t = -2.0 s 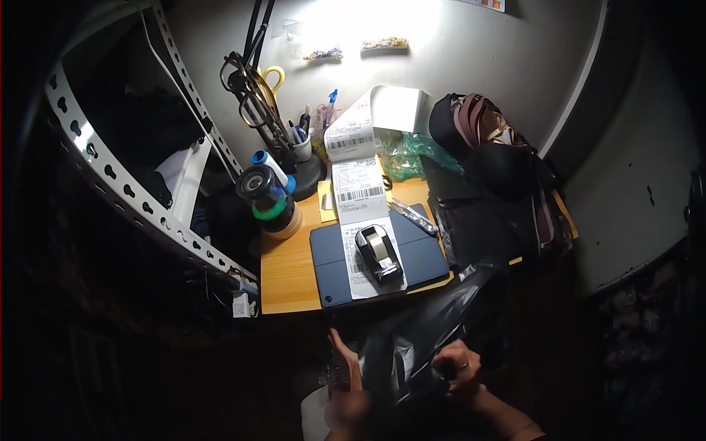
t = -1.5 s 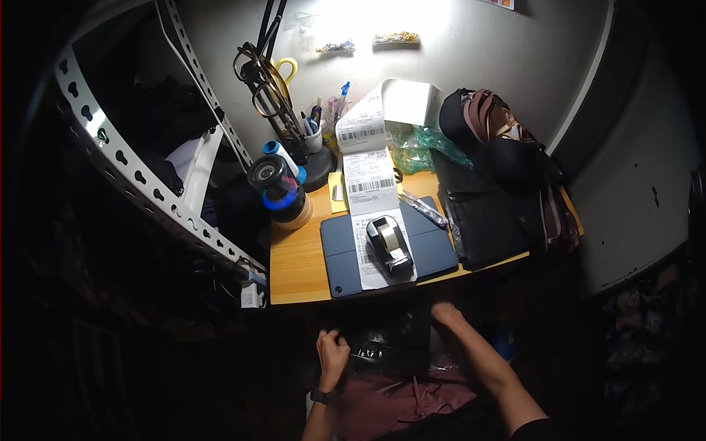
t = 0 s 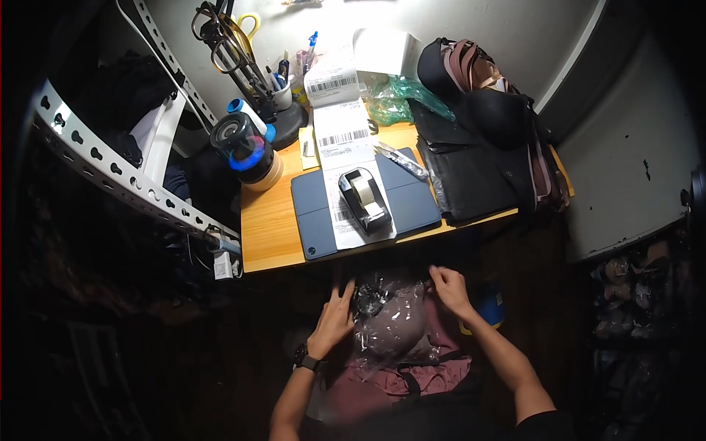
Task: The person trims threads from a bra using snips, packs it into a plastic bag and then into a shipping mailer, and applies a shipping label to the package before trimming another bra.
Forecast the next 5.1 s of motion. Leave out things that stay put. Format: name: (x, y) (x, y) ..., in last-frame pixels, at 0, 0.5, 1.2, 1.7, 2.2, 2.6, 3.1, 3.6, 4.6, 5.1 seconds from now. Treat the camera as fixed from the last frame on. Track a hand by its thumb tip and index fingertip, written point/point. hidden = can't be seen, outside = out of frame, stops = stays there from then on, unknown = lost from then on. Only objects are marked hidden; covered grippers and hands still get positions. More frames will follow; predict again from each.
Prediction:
black plastic shipping mailer: (384, 282) (392, 303) (390, 309) (396, 312) (391, 316) (384, 314) (388, 287) (375, 306) (394, 326) (378, 318)
mauve bra in clear plastic bag: (390, 325) (398, 345) hidden hidden hidden hidden hidden hidden hidden hidden
left hand: (348, 311)/(355, 279) (353, 356)/(361, 341) (343, 317)/(335, 305) (345, 334)/(353, 334) (344, 334)/(349, 336) (331, 336)/(331, 322) (339, 314)/(342, 312) (326, 300)/(324, 305) (356, 287)/(352, 283) (356, 269)/(352, 270)
right hand: (428, 268)/(430, 275) (445, 326)/(450, 322) (445, 295)/(442, 289) (355, 342)/(356, 336) (474, 274)/(474, 272) (436, 303)/(425, 301) (432, 281)/(427, 280) (475, 267)/(480, 271) (474, 272)/(475, 269) (364, 341)/(351, 320)

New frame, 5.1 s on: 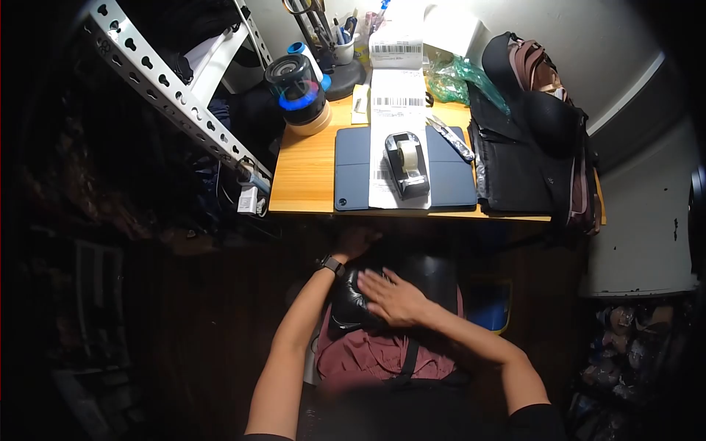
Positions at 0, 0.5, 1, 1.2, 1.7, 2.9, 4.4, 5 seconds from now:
black plastic shipping mailer: (392, 287) (395, 297) (394, 299) (394, 299) (394, 299) (394, 299) (393, 289) (412, 292)
black tape dispenser: (406, 165) (406, 165) (406, 165) (400, 158) (421, 150) (426, 144) stops
long strip of shipping labels: (398, 90) (398, 90) (398, 90) (397, 94) (407, 112) (395, 126) stops
single white shipping label: hidden hidden hidden hidden hidden (376, 370) (388, 289) (392, 281)
left hand: (380, 235)/(375, 236) (388, 239)/(384, 233) (408, 254)/(409, 246) (372, 160)/(374, 143) (390, 208)/(392, 182) (392, 252)/(371, 204) (395, 309)/(382, 260) (313, 310)/(305, 312)
right hand: (370, 309)/(362, 284) (457, 368)/(460, 361) (459, 227)/(461, 212) (390, 176)/(419, 136) (417, 170)/(437, 124) (419, 363)/(403, 349) (392, 319)/(406, 265) (450, 305)/(438, 310)

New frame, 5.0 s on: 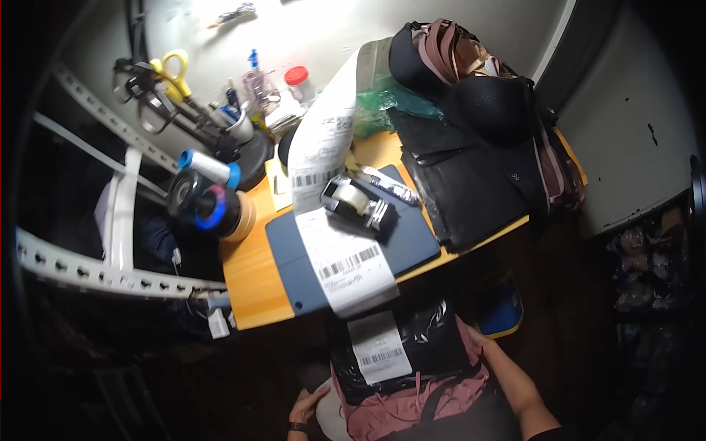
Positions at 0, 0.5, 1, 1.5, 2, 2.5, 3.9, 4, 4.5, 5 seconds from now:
black plastic shipping mailer: (399, 347) (399, 347) (399, 347) (401, 353) (308, 397) outside hidden hidden hidden hidden
single white shipping label: (378, 347) (378, 347) (378, 347) (384, 358) (285, 408) outside hidden hidden hidden hidden
black bra: (488, 110) (488, 110) (488, 110) (488, 110) (488, 110) (488, 110) (496, 105) (482, 99) (647, 138) (402, 358)

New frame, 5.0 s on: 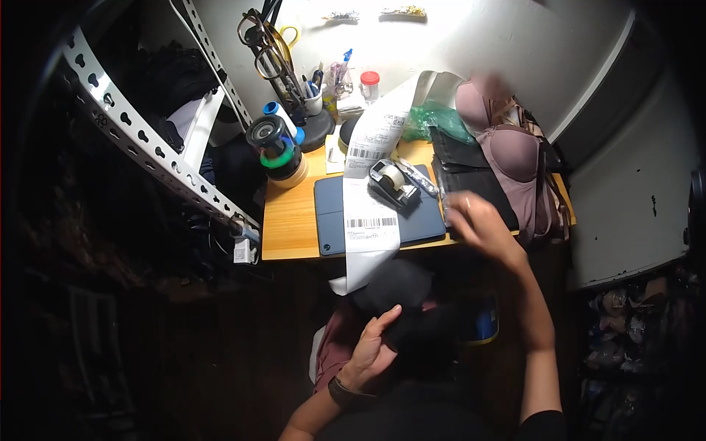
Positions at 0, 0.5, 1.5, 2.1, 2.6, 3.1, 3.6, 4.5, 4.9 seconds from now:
black bra: (403, 303) (409, 317) (377, 318) (382, 327) (382, 324) (381, 330) (382, 322) (370, 321) (372, 321)
metal thread snips: (419, 179) (451, 158) (436, 302) (474, 377) (469, 367) (485, 313) (399, 272) (392, 320) (405, 312)
left hand: (396, 310)/(413, 303) (399, 323)/(415, 311) (256, 331)/(261, 321) (333, 411)/(336, 397) (328, 397)/(328, 384) (328, 351)/(332, 334) (360, 310)/(362, 302) (356, 321)/(359, 314) (345, 314)/(351, 306)
right hand: (451, 228)/(448, 214) (459, 187)/(457, 173) (443, 310)/(427, 298) (467, 374)/(466, 381) (463, 374)/(460, 375) (484, 321)/(477, 314) (389, 282)/(385, 260) (392, 323)/(386, 304) (385, 324)/(386, 299)

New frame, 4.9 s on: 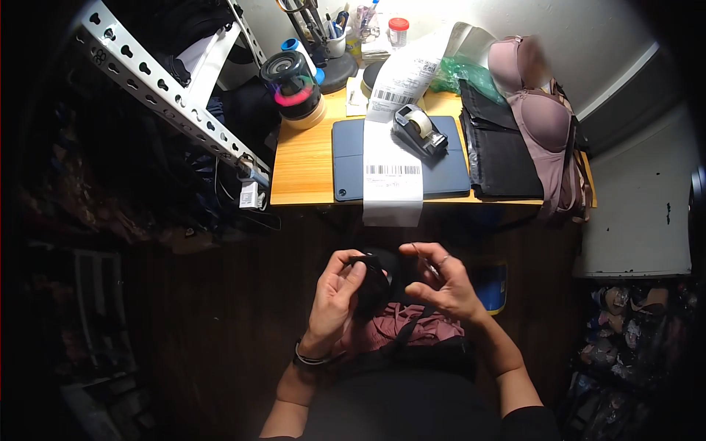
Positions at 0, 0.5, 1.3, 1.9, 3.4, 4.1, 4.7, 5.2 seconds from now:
black bra: (386, 278) (375, 269) (396, 274) (403, 273) (409, 275) (410, 276) (409, 275) (380, 279)
metal thread snips: (426, 270) (407, 283) (447, 267) (462, 255) (433, 313) (426, 314) (442, 308) (410, 281)
left hand: (361, 267)/(367, 258) (368, 273)/(365, 262) (378, 315)/(394, 304) (382, 324)/(393, 320) (381, 325)/(384, 330) (382, 328)/(383, 330) (383, 315)/(387, 309) (334, 265)/(355, 262)
right hand: (403, 282)/(407, 253) (385, 281)/(389, 279) (422, 260)/(424, 253) (433, 268)/(435, 248) (428, 322)/(427, 305) (420, 322)/(419, 308) (416, 324)/(429, 290) (390, 289)/(390, 257)

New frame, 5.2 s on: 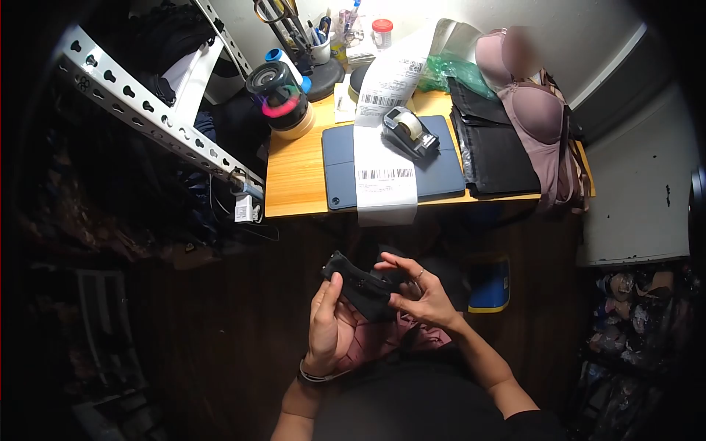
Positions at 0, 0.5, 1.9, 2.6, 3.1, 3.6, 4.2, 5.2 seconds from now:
black bra: (377, 287) (377, 287) (429, 295) (427, 272) (419, 272) stops
metal thread snips: (408, 287) (445, 257) (496, 300) (485, 235) (469, 249) (457, 285) stops
left hand: (329, 276)/(351, 272) (334, 283)/(341, 266) (422, 243)/(431, 252) (435, 280)/(424, 271) (432, 288)/(432, 274) (423, 292)/(421, 281) (422, 289)/(423, 280) (423, 287)/(424, 277)
right hand: (388, 297)/(386, 264) (432, 263)/(436, 245) (485, 314)/(487, 313) (464, 243)/(456, 245) (460, 254)/(458, 243) (455, 296)/(461, 270) (457, 297)/(461, 274) (457, 293)/(462, 276)

